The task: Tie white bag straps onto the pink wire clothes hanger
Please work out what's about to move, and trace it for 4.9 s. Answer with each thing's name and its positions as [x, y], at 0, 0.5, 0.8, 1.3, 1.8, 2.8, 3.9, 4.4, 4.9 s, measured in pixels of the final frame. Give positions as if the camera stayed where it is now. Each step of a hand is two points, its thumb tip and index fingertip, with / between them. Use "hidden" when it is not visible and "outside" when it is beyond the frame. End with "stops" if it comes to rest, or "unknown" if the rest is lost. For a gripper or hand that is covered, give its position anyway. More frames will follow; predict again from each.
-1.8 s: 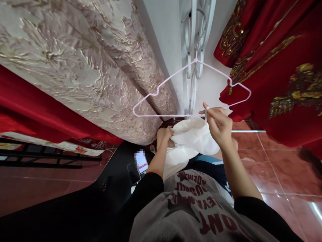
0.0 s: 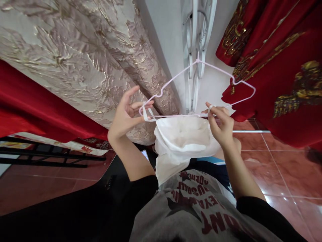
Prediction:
pink wire clothes hanger: [197, 90] [198, 90] [197, 90] [198, 88] [197, 89] [195, 90] [190, 90] [197, 89] [199, 89]
white fabric bag with straps: [184, 139] [188, 140] [190, 139] [203, 136] [191, 138] [182, 136] [192, 137] [199, 142] [183, 139]
left hand: [152, 110]/[140, 89] [156, 91]/[147, 84] [151, 109]/[158, 111] [153, 112]/[159, 117] [152, 112]/[158, 118] [144, 113]/[144, 108] [155, 111]/[159, 118] [160, 111]/[164, 119] [135, 110]/[119, 112]
right hand: [209, 114]/[204, 105] [209, 115]/[204, 104] [210, 114]/[202, 108] [258, 94]/[269, 84] [218, 105]/[215, 97] [194, 122]/[187, 114] [242, 94]/[242, 83] [218, 114]/[221, 99] [209, 117]/[210, 109]

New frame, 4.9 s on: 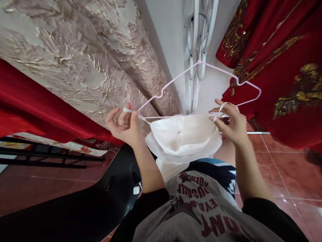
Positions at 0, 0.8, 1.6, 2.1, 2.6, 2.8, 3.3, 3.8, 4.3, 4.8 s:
pink wire clothes hanger: [199, 91] [198, 91] [198, 91] [196, 91] [194, 89] [197, 90] [196, 91] [189, 91] stops
white fabric bag with straps: [183, 140] [183, 140] [191, 140] [200, 139] [192, 136] [193, 138] [183, 137] [192, 140] [193, 136] [193, 143]
left hand: [136, 111]/[120, 113] [134, 106]/[130, 106] [151, 110]/[156, 116] [149, 107]/[153, 115] [154, 110]/[158, 112] [163, 117]/[164, 118] [140, 110]/[134, 104] [152, 110]/[158, 117] [150, 109]/[156, 116] [156, 111]/[162, 116]
right hand: [209, 118]/[210, 111] [207, 120]/[208, 112] [206, 120]/[209, 111] [231, 99]/[238, 95] [197, 119]/[192, 113] [199, 116]/[193, 112] [199, 119]/[192, 113] [224, 107]/[226, 100] [249, 85]/[257, 76] [203, 115]/[202, 112]

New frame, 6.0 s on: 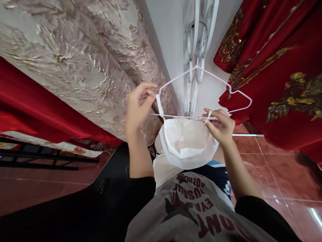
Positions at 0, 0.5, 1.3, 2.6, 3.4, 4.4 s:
white fabric bag with straps: [186, 143] [187, 142] [188, 141] [189, 140] [195, 139] [178, 142]
left hand: [156, 96]/[156, 90] [149, 109]/[153, 114] [151, 110]/[154, 116] [150, 111]/[159, 116] [153, 110]/[161, 118] [132, 115]/[128, 110]
right hand: [202, 119]/[203, 111] [209, 119]/[211, 111] [214, 110]/[210, 103] [212, 119]/[212, 107] [256, 95]/[254, 85] [202, 120]/[201, 111]

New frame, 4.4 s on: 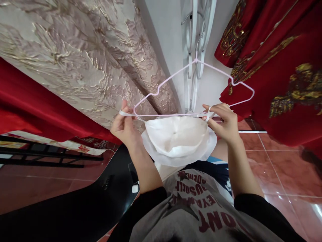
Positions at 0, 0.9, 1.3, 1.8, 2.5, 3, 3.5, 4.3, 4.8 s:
white fabric bag with straps: [178, 140] [186, 138] [192, 133] [189, 140] [188, 138] [179, 137] [193, 138] [202, 140] [181, 138]
left hand: [131, 113]/[127, 109] [150, 101]/[149, 104] [148, 103]/[150, 108] [149, 103]/[152, 109] [167, 118]/[170, 119] [141, 112]/[142, 110] [158, 110]/[163, 115] [160, 108]/[164, 116] [134, 117]/[132, 115]
right hand: [202, 117]/[201, 108] [198, 120]/[197, 112] [239, 104]/[252, 91] [222, 97]/[230, 89] [197, 116]/[190, 112] [192, 121]/[187, 113] [226, 105]/[229, 98] [238, 106]/[242, 100] [201, 117]/[200, 113]

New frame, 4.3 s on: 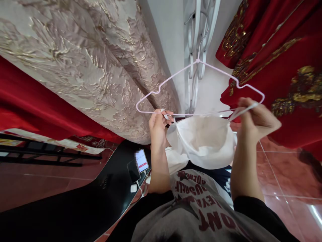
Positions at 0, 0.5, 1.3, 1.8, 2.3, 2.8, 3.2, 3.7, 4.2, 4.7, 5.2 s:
pink wire clothes hanger: [199, 90] [197, 89] [194, 89] [193, 88] [194, 90] [196, 88] [194, 89] [190, 89] [189, 90] [189, 89] [193, 89]
white fabric bag with straps: [202, 141] [181, 138] [184, 140] [189, 137] [191, 139] [188, 137] [187, 140] [182, 136] [190, 139] [201, 139] [186, 141]
left hand: [161, 108]/[164, 116] [134, 116]/[133, 114] [149, 96]/[147, 95] [151, 107]/[155, 112] [152, 108]/[155, 113] [160, 112]/[163, 112] [138, 107]/[148, 92] [154, 107]/[158, 109] [153, 106]/[157, 114] [152, 105]/[156, 114] [158, 113]/[151, 111]
right hand: [239, 107]/[244, 101] [202, 117]/[201, 113] [196, 122]/[195, 113] [223, 117]/[238, 100] [222, 102]/[231, 93] [194, 118]/[189, 111] [192, 120]/[186, 113] [191, 123]/[185, 114] [221, 104]/[220, 103] [259, 102]/[265, 96] [195, 120]/[194, 107]

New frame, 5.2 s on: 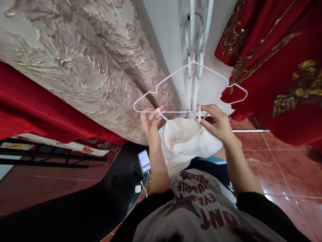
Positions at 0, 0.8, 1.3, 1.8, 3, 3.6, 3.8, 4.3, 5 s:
white fabric bag with straps: [187, 141] [187, 141] [191, 138] [196, 138] [188, 138] [182, 137] [193, 138] [190, 136] [187, 140]
left hand: [158, 114]/[151, 112] [156, 99]/[152, 92] [153, 110]/[159, 114] [150, 109]/[154, 114] [129, 99]/[143, 93] [152, 107]/[157, 113] [157, 108]/[161, 116] [151, 107]/[157, 115] [159, 113]/[159, 111]
right hand: [195, 120]/[193, 107] [201, 121]/[198, 109] [216, 113]/[222, 97] [228, 107]/[237, 91] [192, 121]/[186, 112] [192, 124]/[186, 114] [227, 108]/[230, 100] [243, 82]/[240, 78] [206, 112]/[205, 94]

